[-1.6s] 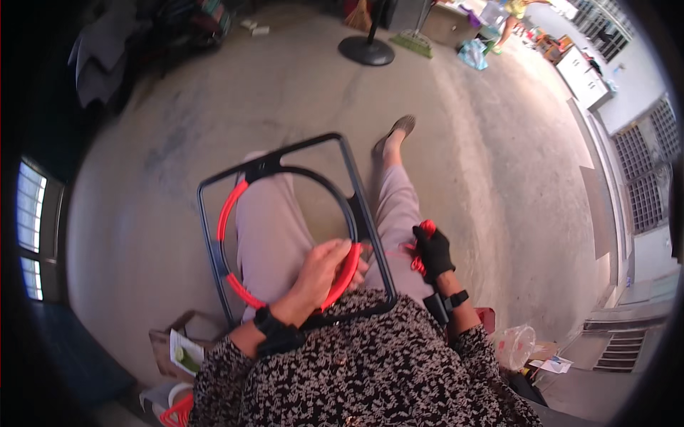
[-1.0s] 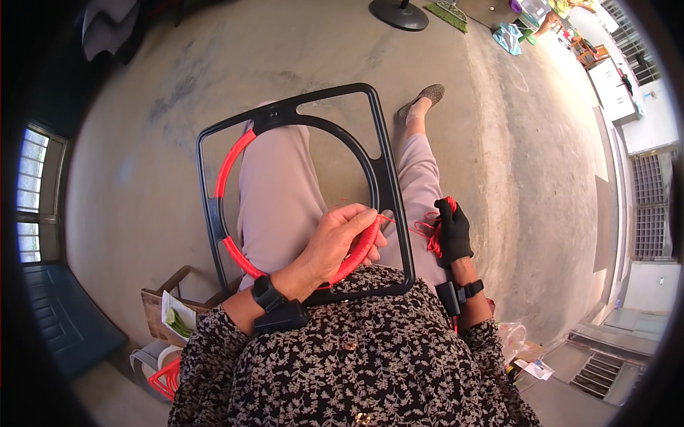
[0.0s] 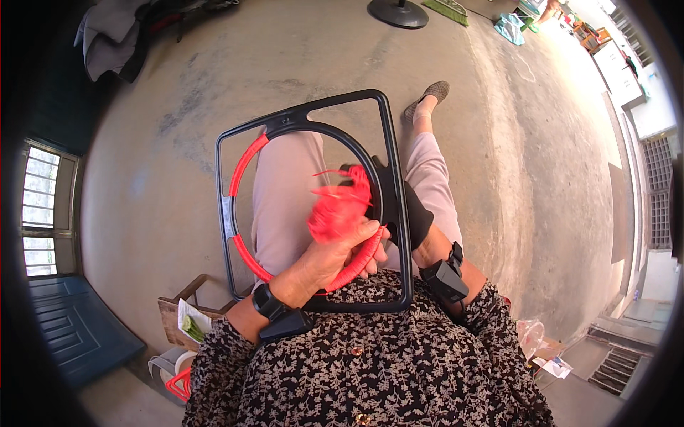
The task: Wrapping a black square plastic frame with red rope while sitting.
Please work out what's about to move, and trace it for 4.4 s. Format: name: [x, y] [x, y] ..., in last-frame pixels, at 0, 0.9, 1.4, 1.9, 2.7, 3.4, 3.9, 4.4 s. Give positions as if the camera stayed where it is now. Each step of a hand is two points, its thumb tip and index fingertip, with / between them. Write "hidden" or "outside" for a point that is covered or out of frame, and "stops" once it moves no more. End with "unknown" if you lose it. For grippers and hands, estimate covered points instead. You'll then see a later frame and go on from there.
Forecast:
black square plastic frame with inner ring: [308, 205] [298, 204] [300, 203] [299, 206] [307, 207] [315, 185] [299, 198] [297, 192]
bundle of red rope: [341, 207] [385, 264] [429, 224] [442, 212] [423, 113] [364, 194] [385, 258] [395, 243]
left hand: [372, 224]/[383, 236] [363, 212]/[368, 223] [369, 209]/[376, 223] [367, 217]/[379, 226] [379, 227]/[388, 242] [367, 232]/[370, 251] [358, 214]/[367, 226] [360, 208]/[372, 210]
right hand: [374, 176]/[356, 175] [396, 244]/[383, 239] [429, 194]/[420, 198] [468, 176]/[436, 185] [441, 98]/[443, 88] [427, 156]/[428, 127] [380, 248]/[376, 237] [389, 218]/[380, 211]

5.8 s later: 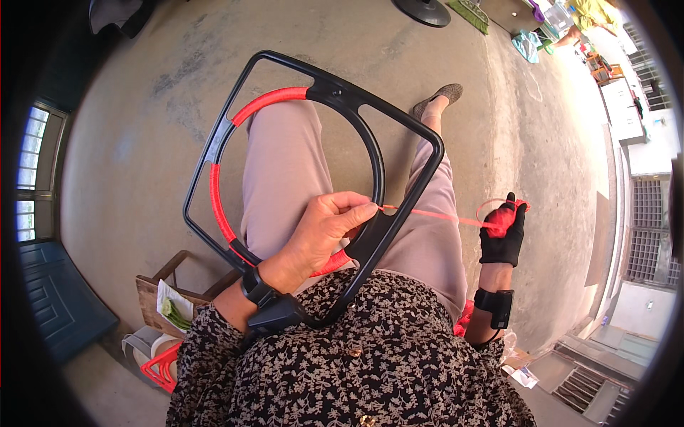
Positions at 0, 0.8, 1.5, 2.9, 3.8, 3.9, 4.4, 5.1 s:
black square plastic frame with inner ring: [302, 184] [303, 181] [313, 184] [305, 182] [315, 188] [319, 184] [315, 182] [311, 185]
bundle of red rope: [501, 219] [395, 193] [391, 198] [505, 245] [414, 223] [400, 196] [392, 202] [515, 260]
left hand: [370, 208]/[375, 211] [370, 225]/[374, 225] [367, 205]/[378, 224] [369, 220]/[373, 224] [376, 231]/[375, 234] [379, 231]/[377, 232] [372, 202]/[382, 219] [369, 205]/[382, 223]
right hand: [525, 204]/[510, 193] [398, 196]/[388, 186] [379, 196]/[369, 186] [519, 235]/[506, 227] [432, 215]/[422, 201] [411, 186]/[397, 170] [383, 190]/[369, 177] [540, 235]/[525, 225]

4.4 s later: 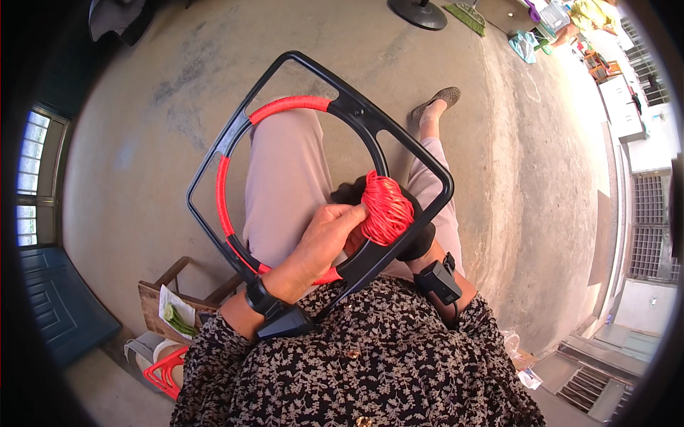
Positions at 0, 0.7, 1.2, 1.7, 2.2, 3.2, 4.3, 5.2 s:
bundle of red rope: [385, 207] [511, 263] [444, 224] [371, 196] [424, 178] [400, 198] [486, 243] [363, 181]
left hand: [365, 207]/[376, 224] [362, 211]/[376, 228] [370, 225]/[369, 232] [378, 213]/[381, 228] [364, 220]/[379, 232] [374, 225]/[373, 235] [372, 223]/[380, 234] [381, 212]/[380, 229]
right hand: [375, 195]/[362, 183] [536, 236]/[520, 227] [460, 216]/[446, 203] [381, 211]/[367, 188] [461, 152]/[437, 149] [415, 184]/[406, 176] [499, 215]/[478, 215] [368, 211]/[352, 190]

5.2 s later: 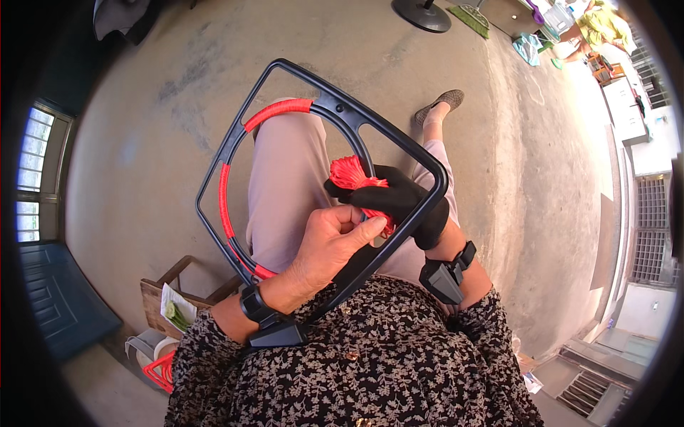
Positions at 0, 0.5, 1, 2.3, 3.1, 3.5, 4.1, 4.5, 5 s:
bundle of red rope: [361, 188] [377, 209] [379, 210] [455, 284] [483, 248] [391, 207] [409, 174] [520, 256] [474, 234]
left hand: [379, 219]/[378, 237] [361, 215]/[373, 236] [354, 211]/[373, 229] [377, 235]/[383, 235] [370, 231]/[371, 237] [376, 233]/[378, 240] [369, 226]/[382, 236] stops
right hand: [366, 218]/[350, 197] [396, 194]/[375, 188] [396, 159]/[362, 159] [473, 247]/[454, 254] [501, 226]/[483, 218] [403, 190]/[390, 176] [445, 165]/[427, 161] [531, 233]/[524, 237] [486, 215]/[473, 210]

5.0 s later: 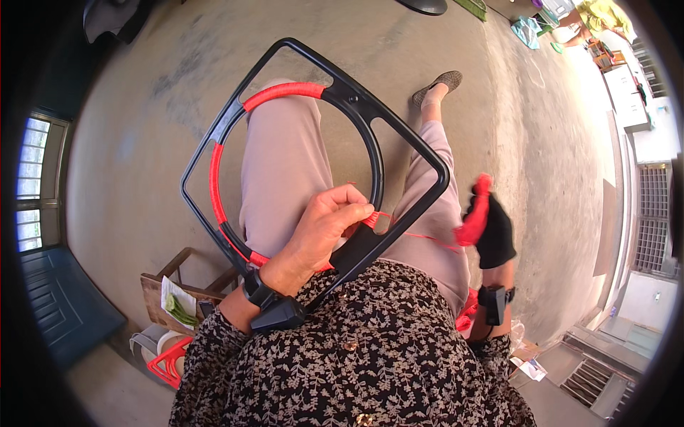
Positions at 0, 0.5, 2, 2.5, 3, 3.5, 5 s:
bundle of red rope: [476, 213] [381, 189] [444, 209] [385, 194] [490, 213] [512, 231] [507, 227]
left hand: [368, 206]/[368, 213] [373, 198]/[376, 214] [374, 207]/[373, 212] [373, 193]/[382, 210] [365, 193]/[383, 208] [376, 203]/[379, 209] [376, 203]/[381, 206]
right hand: [488, 194]/[474, 189] [383, 199]/[374, 176] [461, 194]/[450, 185] [382, 178]/[364, 167] [506, 190]/[494, 183] [527, 213]/[517, 198] [519, 207]/[504, 199]

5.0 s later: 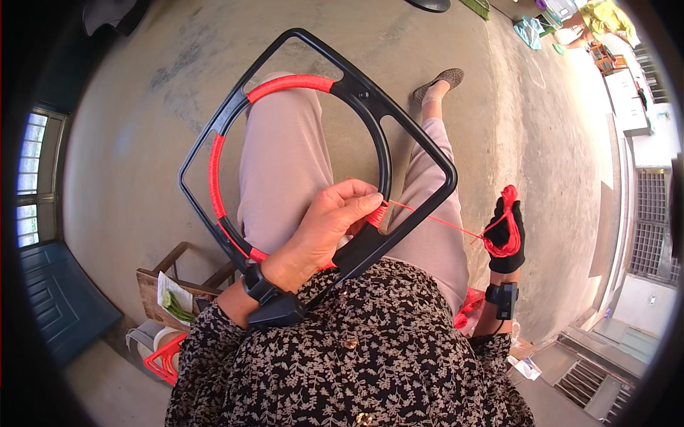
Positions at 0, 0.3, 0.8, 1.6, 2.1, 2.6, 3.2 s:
bundle of red rope: [504, 225] [425, 205] [383, 187] [499, 230] [444, 243] [407, 232] [469, 232]
right hand: [517, 206]/[502, 197] [443, 185]/[427, 179] [384, 168]/[364, 165] [517, 199]/[498, 201] [430, 247]/[431, 215] [386, 242]/[388, 209] [449, 225]/[449, 215]

